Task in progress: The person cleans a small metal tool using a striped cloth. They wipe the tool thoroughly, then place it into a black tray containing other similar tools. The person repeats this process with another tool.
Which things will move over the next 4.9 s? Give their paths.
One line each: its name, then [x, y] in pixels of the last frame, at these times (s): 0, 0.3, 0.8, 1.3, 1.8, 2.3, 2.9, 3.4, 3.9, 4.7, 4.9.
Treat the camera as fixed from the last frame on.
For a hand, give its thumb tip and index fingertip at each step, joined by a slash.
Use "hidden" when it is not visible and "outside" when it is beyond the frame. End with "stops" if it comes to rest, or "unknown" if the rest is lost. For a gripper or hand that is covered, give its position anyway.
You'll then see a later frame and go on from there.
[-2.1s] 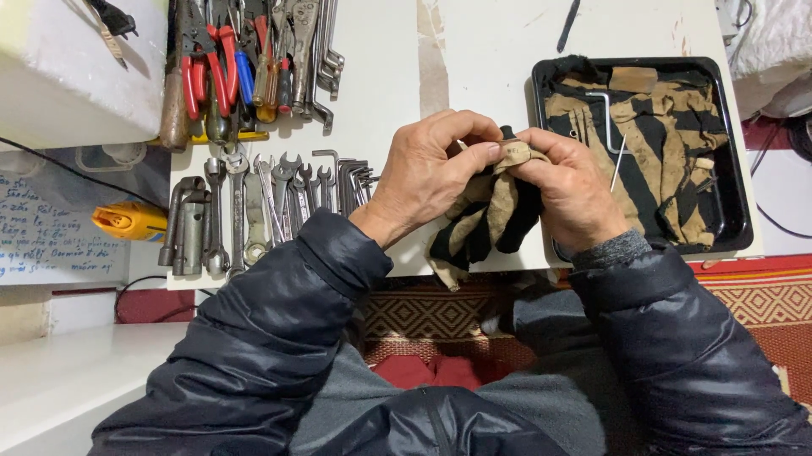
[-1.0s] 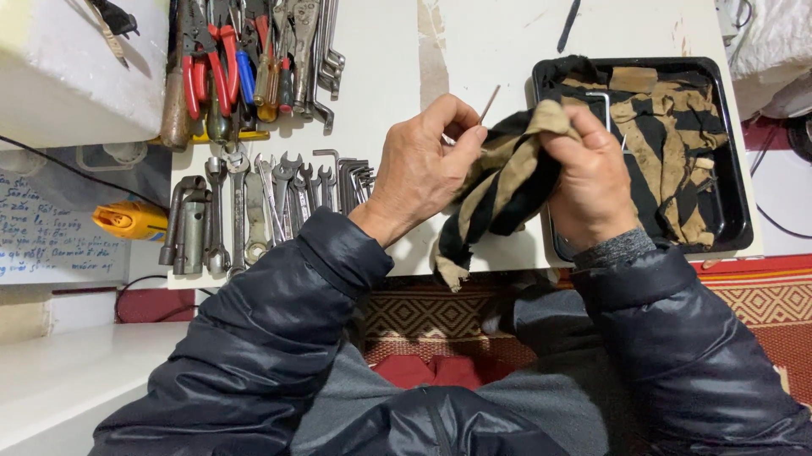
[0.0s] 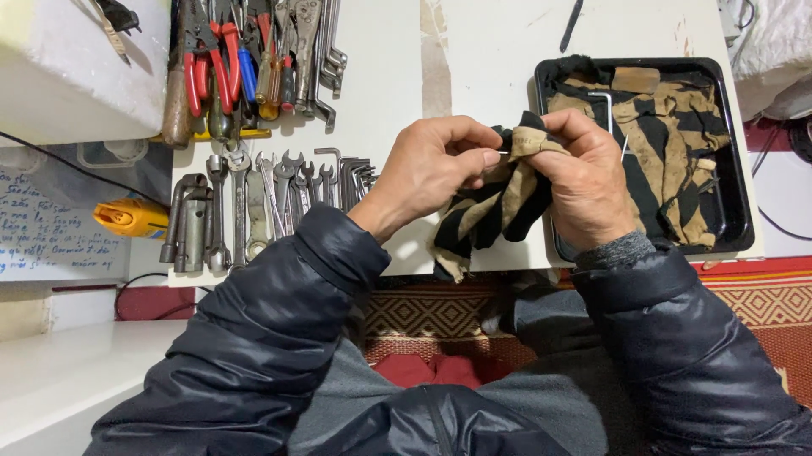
small thin hex key: [504, 152] [508, 149] [507, 148] [503, 145] [501, 139] [501, 129] stops
left hand: [492, 160]/[502, 145] [494, 153]/[493, 140] [495, 151]/[492, 148] [490, 152]/[484, 149] [481, 146]/[488, 139] [476, 131]/[483, 121] [471, 128]/[476, 118] [479, 140]/[486, 131] [478, 142]/[482, 132] [480, 144]/[483, 137] [478, 137]/[481, 131]
right hand: [519, 143]/[527, 131] [529, 136]/[540, 130] [530, 134]/[541, 128] [529, 136]/[540, 128] [529, 138]/[535, 128] [536, 134]/[543, 122] [532, 135]/[539, 122] [519, 140]/[530, 129] [525, 131]/[530, 120] [519, 143]/[527, 129] [524, 140]/[531, 124]

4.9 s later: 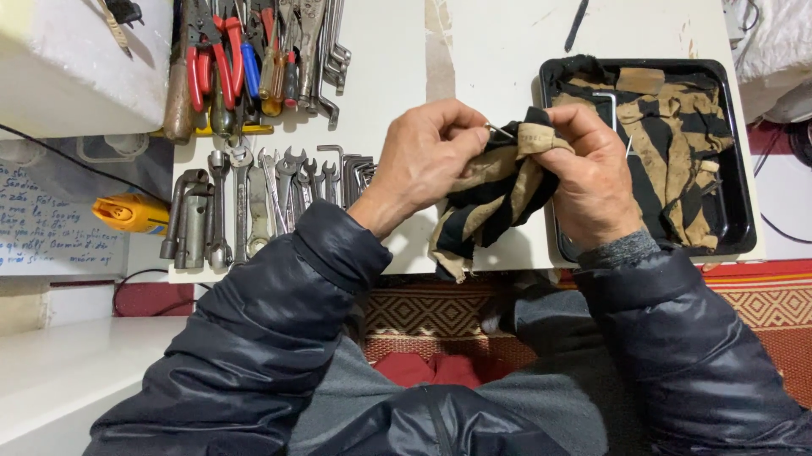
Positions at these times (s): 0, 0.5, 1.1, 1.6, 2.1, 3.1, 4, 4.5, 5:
black and tan striped cloth: [499, 190] [497, 190] [496, 189] [501, 187] [491, 197] [491, 200] [501, 189] [493, 206] [491, 204]
left hand: [481, 136]/[483, 129] [480, 143]/[485, 140] [479, 138]/[486, 138] [470, 124]/[476, 127] [483, 142]/[491, 144] [487, 142]/[498, 140] [481, 140]/[485, 142] [475, 133]/[479, 137] [490, 143]/[497, 132]
right hand: [527, 139]/[534, 123] [531, 148]/[531, 127] [534, 148]/[533, 121] [543, 137]/[549, 123] [524, 158]/[521, 130] [521, 163]/[517, 135] [534, 141]/[533, 123] [526, 170]/[523, 154] [530, 167]/[525, 137]

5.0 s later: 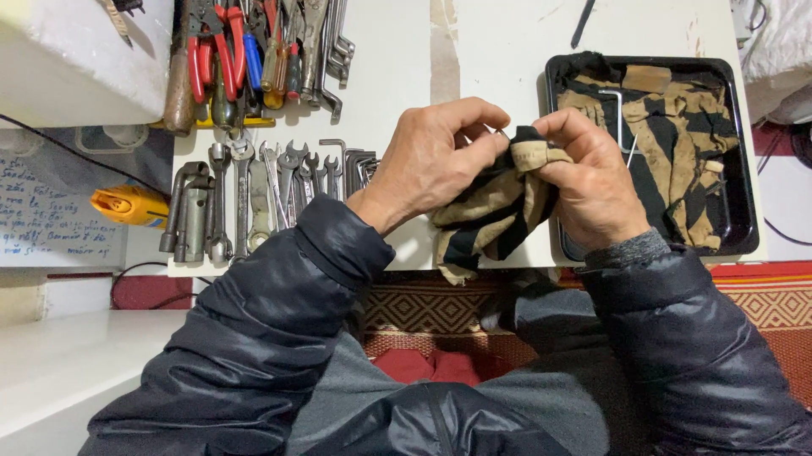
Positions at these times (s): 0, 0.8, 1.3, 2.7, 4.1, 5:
black and tan striped cloth: [496, 203] [491, 206] [500, 197] [497, 182] [512, 160] [514, 167]
small thin hex key: [504, 136] [502, 143] [501, 148] hidden [517, 123] [520, 127]
right hand: [537, 166]/[533, 135] [526, 174]/[519, 145] [541, 163]/[540, 128] [520, 133]/[539, 107] [556, 98]/[566, 67] [564, 104]/[568, 73]

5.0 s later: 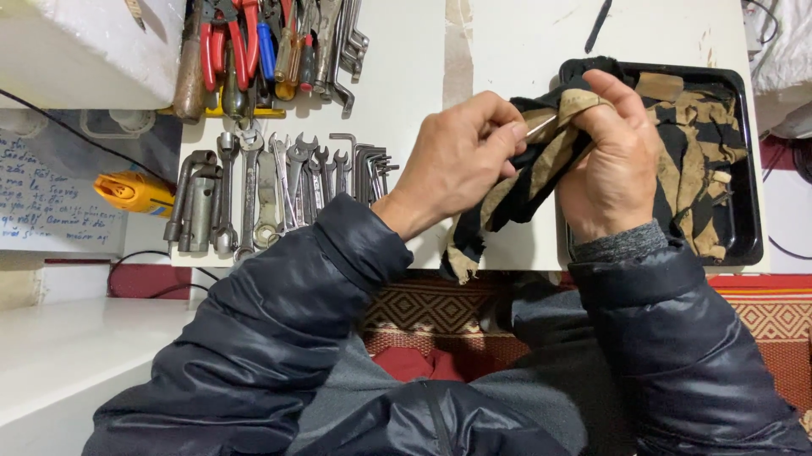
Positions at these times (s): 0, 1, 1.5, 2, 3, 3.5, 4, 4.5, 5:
black and tan striped cloth: [528, 167] [518, 176] [524, 169] [521, 171] [516, 175] [515, 178] [511, 183] [511, 185] [508, 189]
small thin hex key: [539, 127] [530, 134] [548, 138] [543, 136] [516, 100] [404, 130] hidden hidden hidden
left hand: [519, 134]/[523, 136] [527, 142]/[528, 145] [529, 156]/[535, 149] [528, 151]/[540, 134] [495, 115]/[502, 117] [384, 107]/[389, 110] [359, 148]/[371, 154] [354, 152]/[350, 151] [358, 158]/[357, 154]
right hand: [583, 105]/[589, 74] [561, 124]/[562, 83] [587, 110]/[587, 73] [574, 115]/[581, 70] [572, 116]/[573, 87] [570, 127]/[570, 95] [552, 143]/[552, 108] [549, 143]/[548, 110] [540, 151]/[538, 116]

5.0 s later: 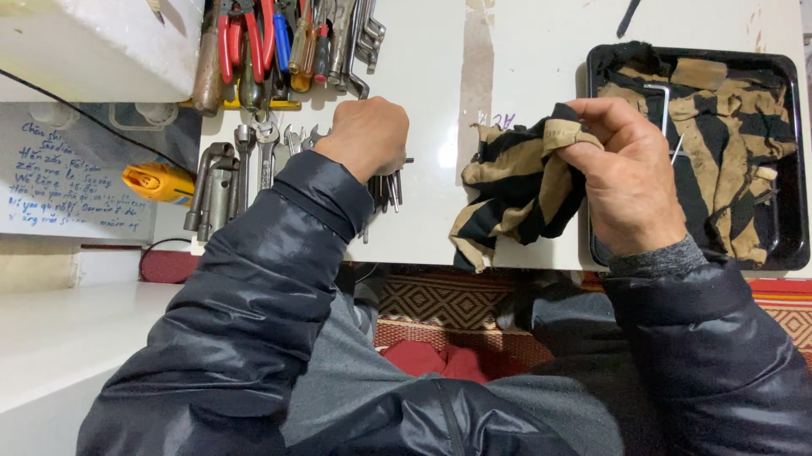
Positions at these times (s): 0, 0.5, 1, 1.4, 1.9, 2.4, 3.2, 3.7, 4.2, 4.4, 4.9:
black and tan striped cloth: [525, 184] [502, 192] [491, 181] [517, 165] [532, 163] [532, 163] [532, 163] [532, 163] [532, 163] [532, 163] [518, 155]
large double-bent silver hex key: [665, 109] [665, 109] [665, 109] [665, 109] [665, 109] [654, 100] [650, 92] [677, 12] [531, 18] [516, 25] [484, 26]
left hand: [378, 152]/[377, 148] [410, 146]/[405, 135] [432, 165]/[431, 144] [445, 168]/[444, 144] [458, 171]/[450, 141] [473, 163]/[469, 138] [483, 157]/[472, 133] [501, 127]/[497, 120] [528, 45]/[522, 21] [524, 40]/[526, 21] [498, 32]/[499, 38]
right hand: [564, 144]/[562, 107] [507, 208]/[488, 169] [484, 209]/[489, 167] [531, 173]/[506, 130] [683, 143]/[680, 132] [644, 138]/[651, 134] [655, 128]/[657, 139] [677, 49]/[675, 57] [550, 70]/[540, 65] [541, 79]/[533, 80] [504, 134]/[540, 105]

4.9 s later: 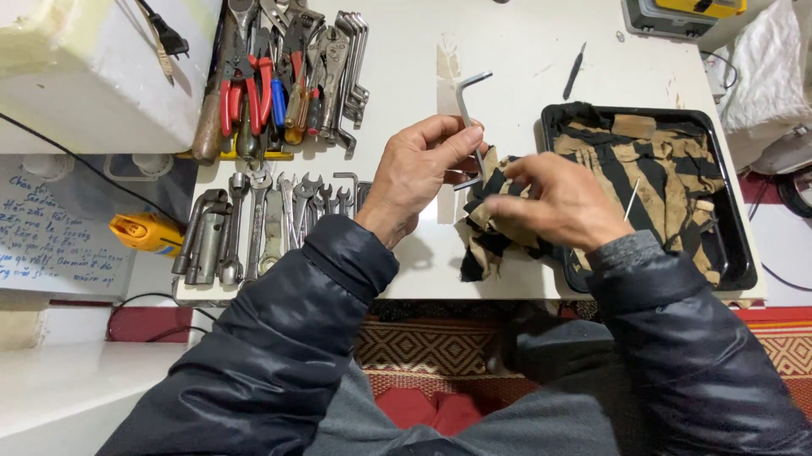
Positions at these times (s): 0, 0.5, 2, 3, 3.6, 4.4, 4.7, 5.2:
black and tan striped cloth: [497, 218] [514, 205] [522, 177] hidden [517, 209] [524, 196] [524, 198] [526, 188]
large double-bent silver hex key: [467, 124] [449, 142] hidden hidden [493, 189] [499, 181] [504, 180] [496, 166]
left hand: [479, 130]/[479, 132] [460, 152]/[456, 152] [480, 191]/[490, 182] [472, 183]/[453, 209] [484, 193]/[491, 180] [483, 188]/[489, 181] [487, 191]/[494, 182] [484, 181]/[494, 178]
right hand: [487, 204]/[513, 178] [528, 213]/[523, 197] [541, 153]/[535, 132] unknown

